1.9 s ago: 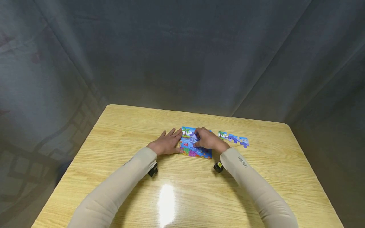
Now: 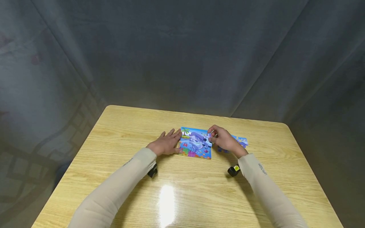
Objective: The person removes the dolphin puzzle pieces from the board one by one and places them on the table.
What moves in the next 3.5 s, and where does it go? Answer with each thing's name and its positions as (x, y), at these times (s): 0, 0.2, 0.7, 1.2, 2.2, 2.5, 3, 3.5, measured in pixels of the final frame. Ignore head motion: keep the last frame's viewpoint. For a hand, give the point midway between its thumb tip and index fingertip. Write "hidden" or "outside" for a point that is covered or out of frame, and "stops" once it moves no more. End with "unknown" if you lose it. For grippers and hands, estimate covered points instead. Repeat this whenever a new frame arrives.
jigsaw piece with dolphin's body: (209, 138) (213, 140) (222, 141) (230, 144) (235, 149) stops
right hand: (211, 137) (215, 137) (225, 138) (235, 141) (239, 146) stops

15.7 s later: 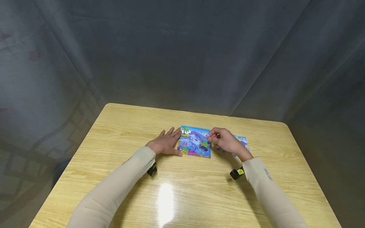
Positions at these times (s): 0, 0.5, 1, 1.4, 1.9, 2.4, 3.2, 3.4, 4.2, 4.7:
corner jigsaw piece with red fish and green coral: (205, 144) (215, 146) (222, 150) (227, 155) (224, 157) (221, 158) (220, 158) (220, 158) hidden hidden
right hand: (211, 139) (221, 144) (229, 149) (234, 153) (230, 157) (226, 156) (226, 156) (224, 155) (210, 151) (200, 150)

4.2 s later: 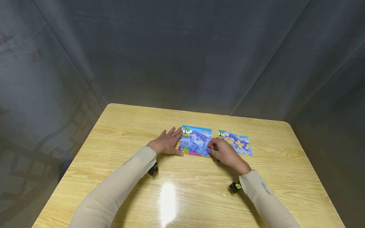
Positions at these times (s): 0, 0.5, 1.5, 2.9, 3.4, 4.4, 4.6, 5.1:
jigsaw piece with pink coral: (195, 151) (195, 151) (195, 151) (194, 149) (197, 150) (212, 152) (216, 153) (225, 153)
right hand: (211, 151) (201, 149) (198, 151) (197, 148) (202, 147) (217, 151) (221, 151) (230, 152)

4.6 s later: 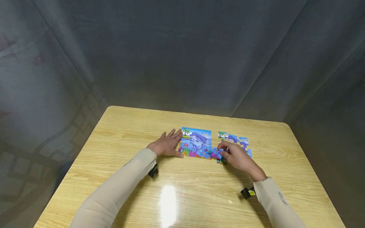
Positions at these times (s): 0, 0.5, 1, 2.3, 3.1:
jigsaw piece with pink coral: (216, 154) (225, 154) (232, 155) (236, 162) (234, 162)
right hand: (221, 153) (230, 153) (238, 154) (241, 163) (241, 161)

